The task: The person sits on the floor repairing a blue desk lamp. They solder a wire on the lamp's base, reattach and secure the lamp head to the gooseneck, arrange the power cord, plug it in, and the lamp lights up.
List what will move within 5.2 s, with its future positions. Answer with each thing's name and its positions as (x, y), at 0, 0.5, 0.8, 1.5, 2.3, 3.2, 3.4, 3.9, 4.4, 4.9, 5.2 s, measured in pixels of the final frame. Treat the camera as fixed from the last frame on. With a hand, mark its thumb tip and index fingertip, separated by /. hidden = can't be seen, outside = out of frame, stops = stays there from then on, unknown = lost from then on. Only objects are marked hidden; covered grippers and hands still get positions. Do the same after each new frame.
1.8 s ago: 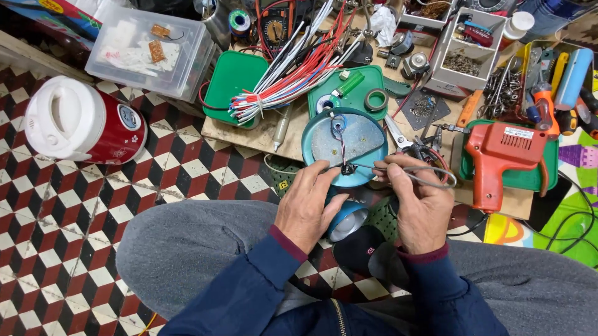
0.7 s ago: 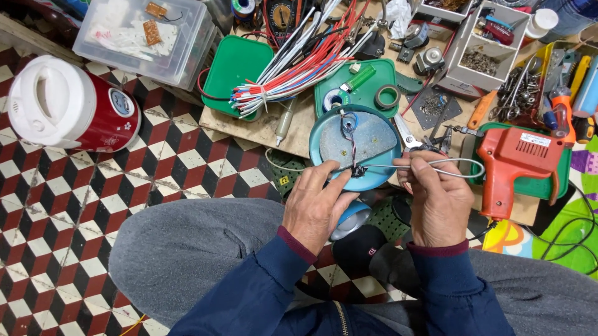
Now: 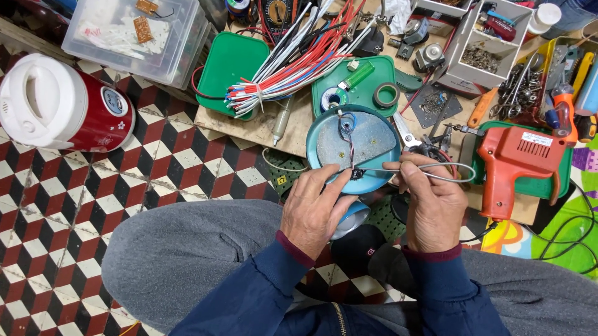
thin metal tool with loop handle: (423, 171) (418, 169) (423, 169) (430, 172) (430, 181) (424, 192) (423, 194) (462, 189) (412, 199) (415, 193) (415, 187)
left hand: (357, 194)/(352, 170) (355, 193)/(349, 170) (357, 194)/(350, 171) (359, 199)/(352, 176) (359, 198)/(352, 174) (358, 197)/(350, 174) (358, 196)/(350, 173) (356, 194)/(351, 172) (347, 183)/(341, 157) stops
right hand: (404, 164)/(404, 155) (398, 165)/(397, 158) (405, 164)/(405, 156) (412, 166)/(410, 157) (407, 173)/(408, 164) (395, 183)/(393, 175) (394, 185)/(392, 179) (447, 178)/(439, 169) (389, 190)/(384, 181) (388, 188)/(382, 180) (392, 182)/(386, 175)

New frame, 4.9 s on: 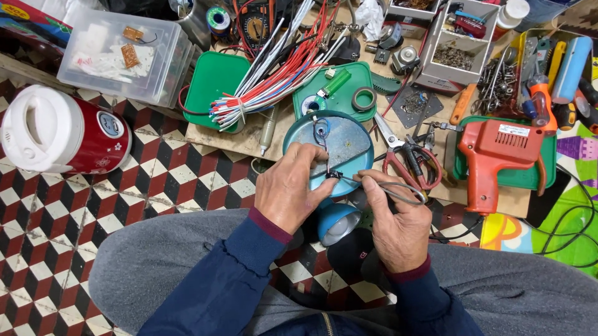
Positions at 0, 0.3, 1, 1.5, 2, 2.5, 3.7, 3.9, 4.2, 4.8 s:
thin metal tool with loop handle: (391, 187) (391, 181) (394, 184) (399, 179) (380, 196) (384, 193) (364, 214) (361, 217) (375, 209) (382, 205)
right hand: (365, 183)/(359, 176) (370, 177)/(363, 172) (372, 178)/(368, 170) (377, 175)/(371, 167) (360, 195)/(355, 180) (360, 190)/(357, 176) (344, 204)/(343, 186) (341, 207)/(340, 187) (356, 207)/(354, 188) (357, 200)/(357, 186)

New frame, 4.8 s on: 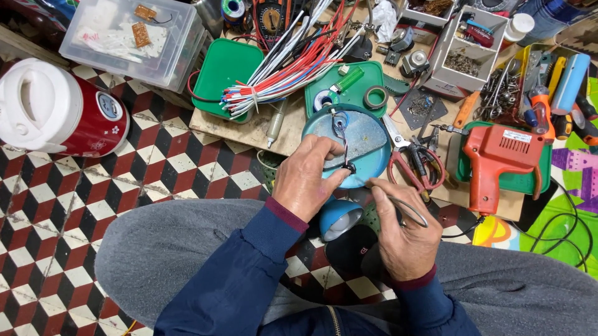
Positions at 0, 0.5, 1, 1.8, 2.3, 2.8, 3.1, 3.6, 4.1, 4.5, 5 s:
thin metal tool with loop handle: (398, 203) (404, 185) (407, 161) (447, 165) (411, 152) hidden hidden hidden hidden hidden hidden
left hand: (341, 175)/(337, 154) (320, 162)/(326, 143) (351, 178)/(337, 162) (351, 164)/(334, 161) (356, 156)/(339, 110) (372, 172)/(349, 117) (324, 129)/(314, 88) (348, 138)/(304, 110) (346, 134)/(319, 106) (345, 133)/(321, 105) (344, 121)/(328, 115)
right hand: (373, 197)/(373, 182) (384, 175)/(379, 165) (389, 155)/(385, 145) (437, 156)/(425, 149) (404, 148)/(397, 160) (404, 123)/(405, 125) (405, 123)/(413, 111) (350, 108)/(355, 107) (346, 110)/(354, 111) (346, 109)/(353, 112) (343, 114)/(352, 116)

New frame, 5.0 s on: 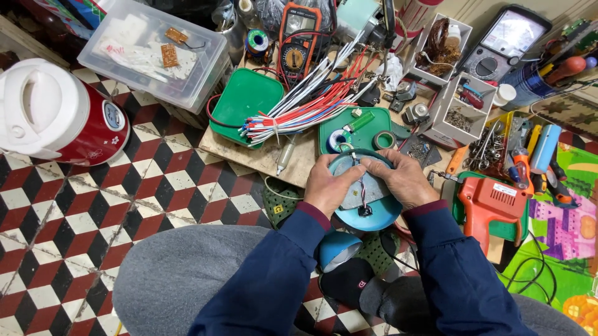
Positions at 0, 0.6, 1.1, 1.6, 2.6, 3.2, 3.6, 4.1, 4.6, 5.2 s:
blue gooseneck desk lamp: (365, 190) (378, 252) (415, 312) (443, 318) (444, 319) (447, 264) (345, 207) (319, 217) (306, 216) (323, 199)
left hand: (365, 168)/(345, 160) (373, 233)/(368, 221) (411, 309)/(412, 275) outside/(438, 291) (426, 292)/(443, 280) (412, 261)/(411, 231) (344, 199)/(331, 185) outside/(294, 306) (285, 254)/(303, 182) (306, 211)/(318, 182)
right hand: (363, 162)/(368, 163) (394, 218)/(391, 203) (422, 299)/(430, 285) (453, 309)/(460, 299) (457, 308)/(465, 297) outside/(508, 325) (336, 281)/(356, 236) (342, 263)/(352, 236) (336, 248)/(338, 230) (318, 213)/(322, 214)

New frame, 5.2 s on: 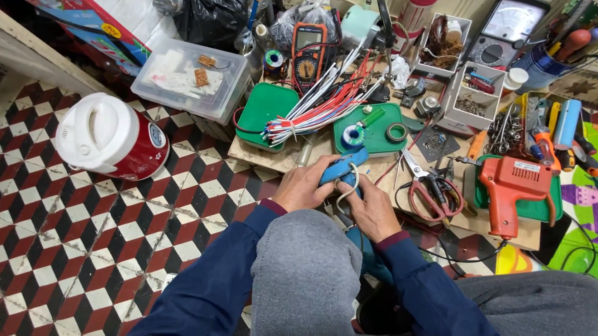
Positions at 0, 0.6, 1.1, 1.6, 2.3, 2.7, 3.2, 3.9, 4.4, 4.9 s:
blue gooseneck desk lamp: (343, 169) (347, 180) (352, 175) (357, 171) (354, 168) (346, 168) (359, 155) (349, 137) (321, 145) (330, 145)
red-handled scissors: (423, 183) (423, 183) (423, 183) (423, 183) (423, 183) (426, 169) (398, 176) stops
yellow-handled cutters: (446, 180) (446, 180) (446, 180) (446, 180) (446, 180) (446, 180) (446, 178) (436, 181) (404, 160) (404, 160)
pliers with red and black handles: (435, 192) (435, 192) (435, 192) (435, 192) (435, 192) (435, 192) (432, 181) (438, 170) (443, 162) (446, 166)
left hand: (329, 183)/(338, 157) (339, 189)/(341, 171) (345, 184)/(348, 166) (345, 181)/(350, 159) (360, 206)/(350, 195) (349, 180)/(336, 179) (356, 165)/(344, 170) (341, 145)/(330, 142) (311, 153)/(306, 140) (320, 153)/(315, 144)
right hand: (339, 184)/(344, 188) (347, 200)/(354, 204) (350, 197)/(355, 199) (349, 202)/(358, 203) (351, 206)/(353, 200) (437, 193)/(455, 187) (425, 194)/(427, 194) (432, 201)/(453, 182) (427, 164)/(436, 161) (436, 179)/(439, 174)

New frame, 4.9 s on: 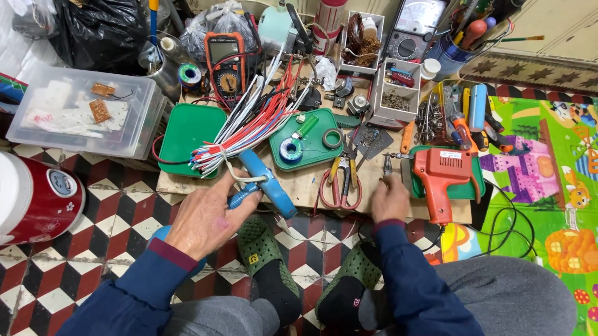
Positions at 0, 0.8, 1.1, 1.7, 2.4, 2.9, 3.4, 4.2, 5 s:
blue gooseneck desk lamp: (264, 184) (315, 185) (329, 218) (326, 218) (330, 217) (330, 216) (330, 216) (324, 211) (318, 208)
pliers with red and black handles: (388, 171) (402, 201) (397, 224) (359, 226) (362, 221) (362, 219) (363, 222) (352, 218) (347, 215)
left hand: (254, 197)/(247, 184) (304, 188)/(299, 183) (319, 222)/(318, 218) (321, 231)/(321, 226) (328, 229)/(326, 223) (328, 229)/(326, 222) (327, 227)/(326, 222) (315, 216)/(291, 213) (305, 216)/(286, 199)
right hand: (381, 184)/(383, 178) (411, 209)/(402, 203) (391, 238)/(394, 251) (372, 242)/(368, 232) (370, 231)/(376, 235) (369, 230)/(381, 236) (370, 236)/(380, 244) (351, 228)/(374, 237) (346, 228)/(362, 227)

